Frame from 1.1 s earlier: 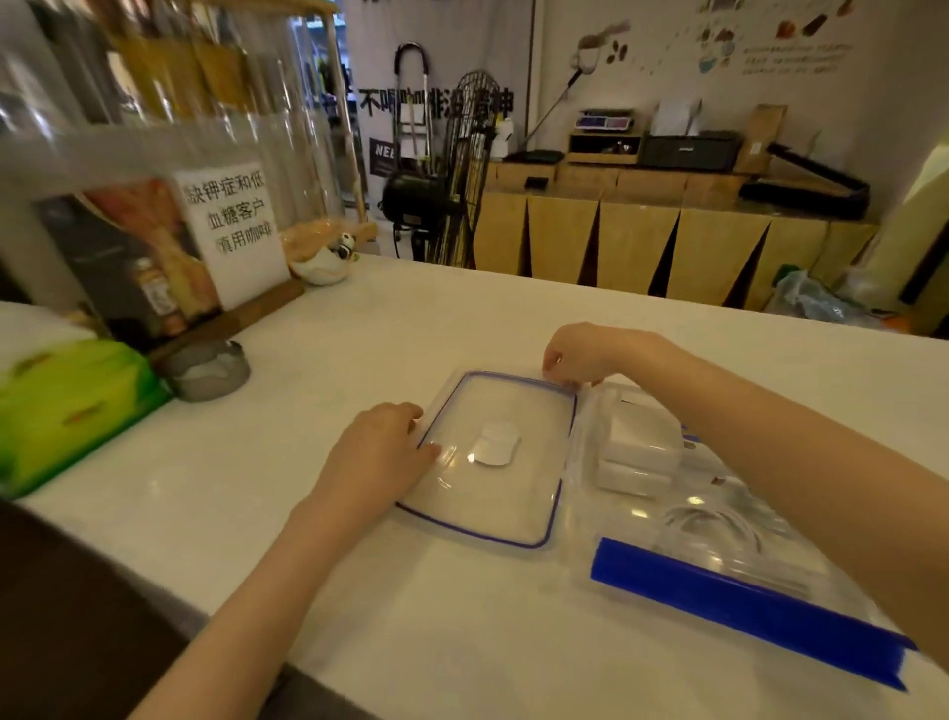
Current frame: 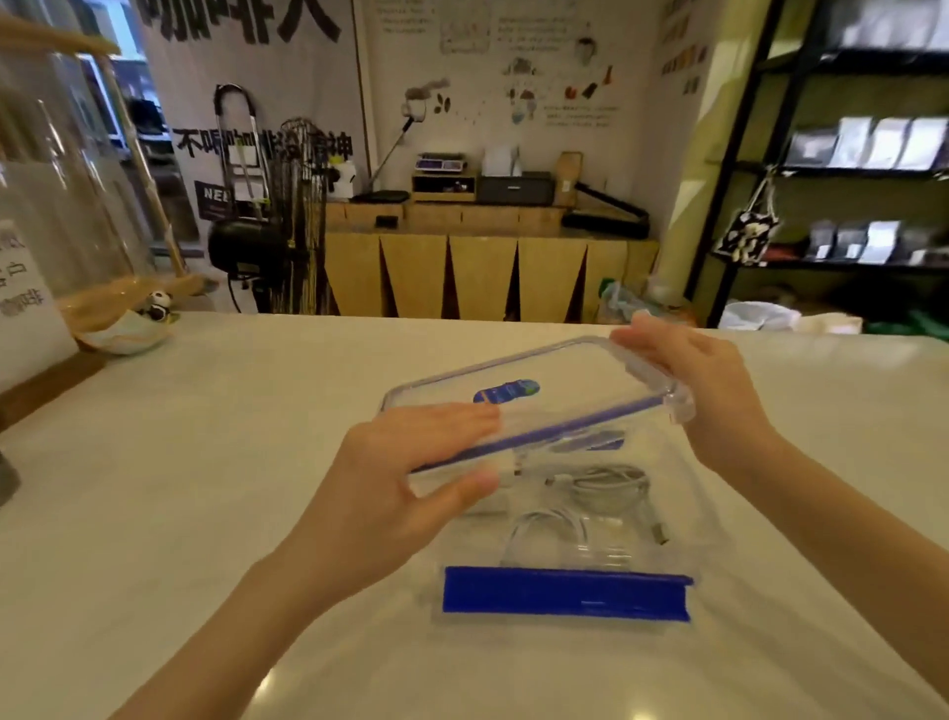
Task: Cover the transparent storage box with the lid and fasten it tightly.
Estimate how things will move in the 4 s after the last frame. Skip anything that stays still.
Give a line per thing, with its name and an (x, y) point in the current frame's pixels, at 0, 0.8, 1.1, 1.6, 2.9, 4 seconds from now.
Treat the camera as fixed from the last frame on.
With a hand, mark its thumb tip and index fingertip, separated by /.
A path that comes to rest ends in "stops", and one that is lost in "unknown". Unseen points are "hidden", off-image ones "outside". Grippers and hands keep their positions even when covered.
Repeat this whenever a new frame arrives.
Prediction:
clear lid with blue rim: (531, 404) (566, 472) (548, 466) stops
transparent storage box with blue latches: (566, 512) (566, 512) (566, 512) (541, 517) (540, 506) (546, 508)
left hand: (514, 480)/(513, 405) (537, 567)/(544, 493) (522, 562)/(529, 498) (505, 604)/(528, 499) (513, 410)/(495, 383) (503, 396)/(496, 392)
right hand: (637, 316)/(610, 330) (672, 443)/(665, 424) (646, 434)/(638, 421) (591, 620)/(548, 504) (547, 392)/(541, 395) (551, 383)/(549, 404)

